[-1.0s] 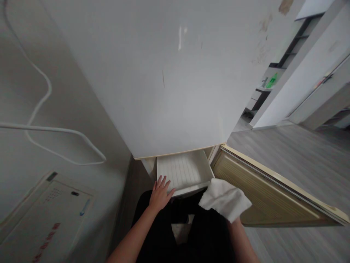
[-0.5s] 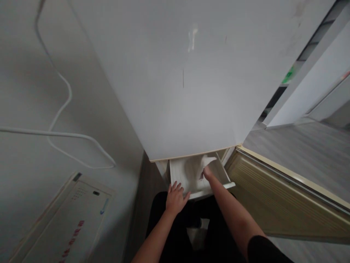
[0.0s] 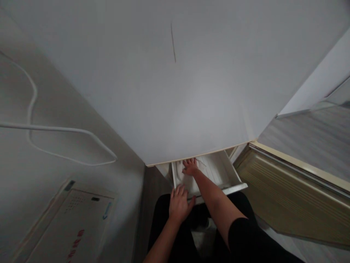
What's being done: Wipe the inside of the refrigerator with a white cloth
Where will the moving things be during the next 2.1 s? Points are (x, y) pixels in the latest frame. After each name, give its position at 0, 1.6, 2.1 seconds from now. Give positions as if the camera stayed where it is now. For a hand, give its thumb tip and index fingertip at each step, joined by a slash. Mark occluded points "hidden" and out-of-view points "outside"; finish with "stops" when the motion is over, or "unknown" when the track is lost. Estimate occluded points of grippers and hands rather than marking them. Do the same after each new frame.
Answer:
white cloth: (186, 170) (213, 171) (198, 172)
left hand: (194, 196)/(190, 194) (192, 195)/(190, 196) (190, 194)/(187, 183)
right hand: (182, 172)/(183, 161) (211, 179)/(215, 159) (191, 192)/(188, 169)

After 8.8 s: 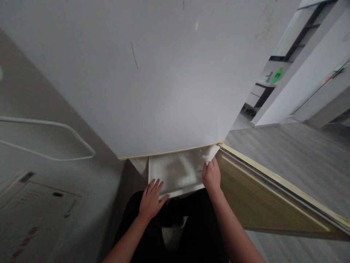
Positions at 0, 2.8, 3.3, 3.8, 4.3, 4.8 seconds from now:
white cloth: (211, 154) (175, 191) (154, 200) (202, 211) (202, 204) (202, 203)
white plastic freezer drawer: (178, 175) (178, 175) (177, 174) (177, 176) (176, 161) (175, 157)
left hand: (168, 195)/(164, 182) (159, 207)/(158, 201) (150, 209)/(159, 203) (174, 196)/(175, 195) (176, 167)/(176, 166) (177, 160)/(177, 159)
right hand: (205, 163)/(205, 157) (185, 185)/(181, 184) (159, 195)/(155, 195) (208, 218)/(206, 206) (203, 211)/(202, 199) (203, 209)/(203, 197)

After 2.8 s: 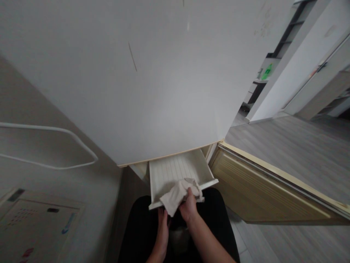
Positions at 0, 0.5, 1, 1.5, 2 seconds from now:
white cloth: (179, 194) (158, 205) (208, 212) (207, 204) (207, 203)
white plastic freezer drawer: (180, 177) (179, 176) (180, 178) (178, 164) (177, 159)
left hand: (164, 212)/(162, 206) (154, 216)/(163, 208) (178, 199)/(179, 198) (178, 170)/(178, 169) (178, 162)/(178, 161)
right hand: (188, 187)/(184, 186) (163, 199)/(159, 200) (214, 218)/(211, 206) (209, 211)/(206, 199) (209, 210)/(207, 198)

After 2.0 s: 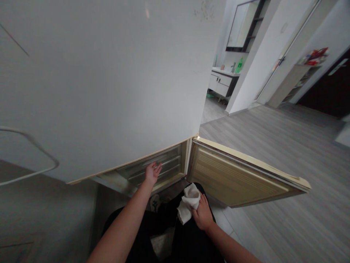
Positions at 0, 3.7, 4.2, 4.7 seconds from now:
white cloth: (189, 202) hidden hidden (189, 230)
white plastic freezer drawer: (163, 172) (163, 172) (163, 172) (156, 171)

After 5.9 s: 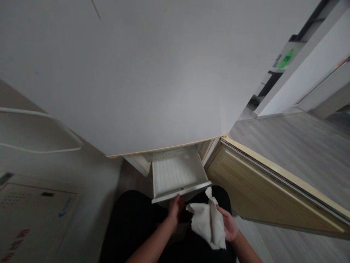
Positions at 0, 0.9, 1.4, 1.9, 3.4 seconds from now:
white cloth: (208, 221) (174, 183) (164, 172) (185, 164) (166, 175)

